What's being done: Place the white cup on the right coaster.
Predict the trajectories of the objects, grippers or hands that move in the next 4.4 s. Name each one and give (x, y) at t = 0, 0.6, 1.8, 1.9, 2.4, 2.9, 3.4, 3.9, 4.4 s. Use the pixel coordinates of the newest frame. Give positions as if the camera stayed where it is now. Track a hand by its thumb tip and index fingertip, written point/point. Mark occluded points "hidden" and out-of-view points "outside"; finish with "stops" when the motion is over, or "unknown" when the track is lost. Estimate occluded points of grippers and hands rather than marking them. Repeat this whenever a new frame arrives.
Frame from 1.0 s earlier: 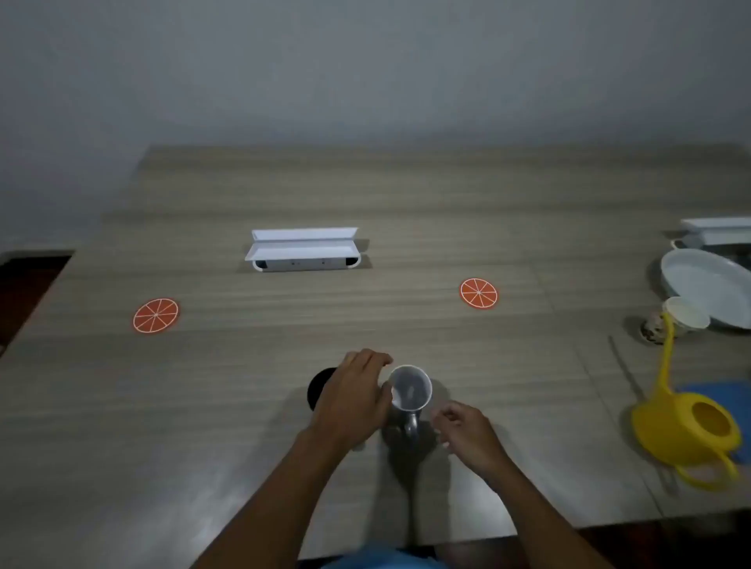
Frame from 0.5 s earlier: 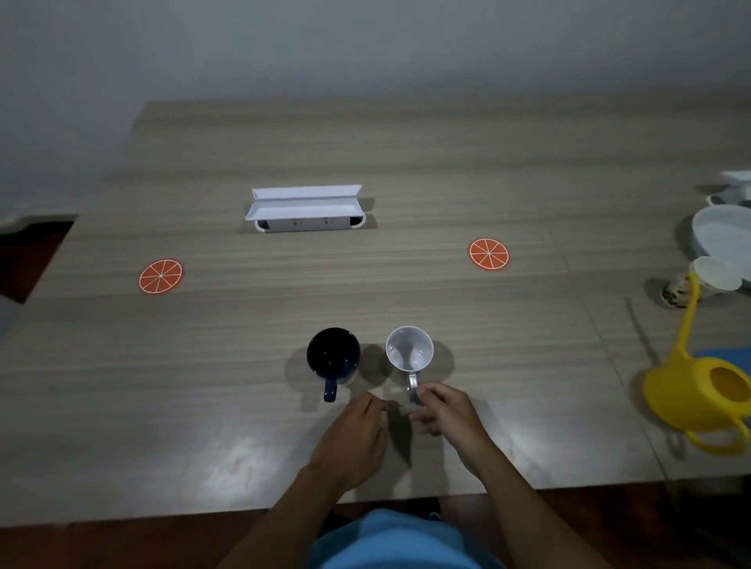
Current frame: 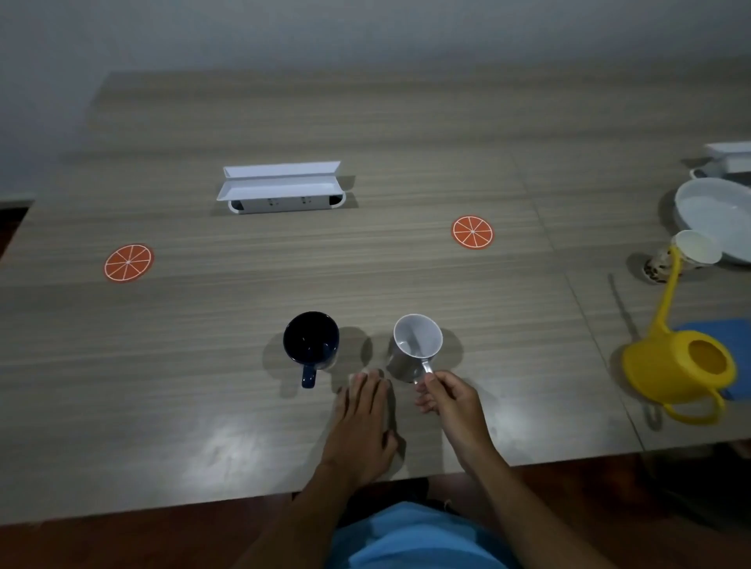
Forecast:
white cup: (415, 345) (484, 336) (503, 209) (502, 201) (491, 209) (488, 213) (485, 217) stops
left hand: (392, 430)/(383, 379) (441, 382)/(415, 317) (436, 376)/(412, 298) (436, 376)/(412, 299) (435, 377)/(411, 300) (437, 376)/(411, 299) (437, 376)/(412, 298) (437, 375)/(411, 298) (435, 369)/(410, 306)
right hand: (428, 378)/(419, 388) (487, 371)/(478, 378) (501, 231)/(495, 233) (500, 224)/(494, 225) (491, 229)/(486, 231) (488, 233)/(483, 236) (487, 236)/(482, 241) (484, 235)/(481, 238) (481, 299)/(478, 292)

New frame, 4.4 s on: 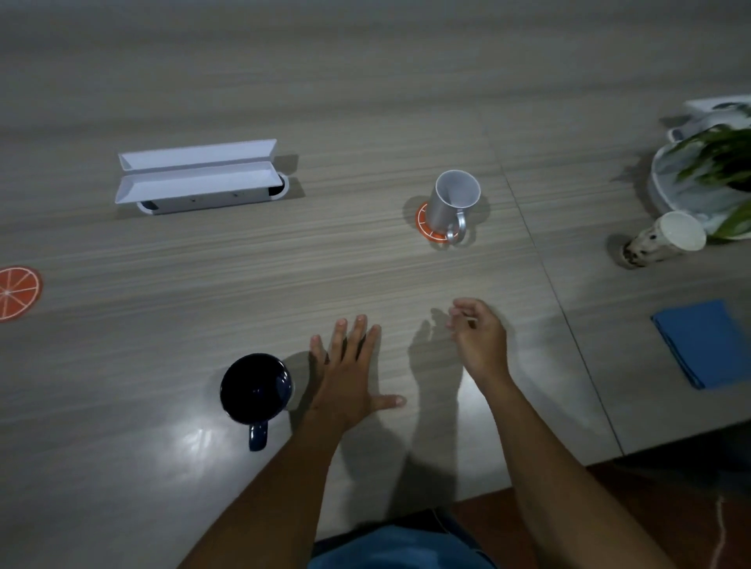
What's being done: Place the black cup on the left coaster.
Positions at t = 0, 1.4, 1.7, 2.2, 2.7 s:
black cup: (256, 391) (234, 393) (118, 392) outside outside
left hand: (406, 399)/(374, 323) (185, 433)/(195, 432) (75, 446)/(86, 445) outside outside
right hand: (454, 311)/(450, 304) (293, 431)/(309, 381) (202, 442)/(222, 382) (80, 463)/(126, 369) (80, 460)/(127, 368)

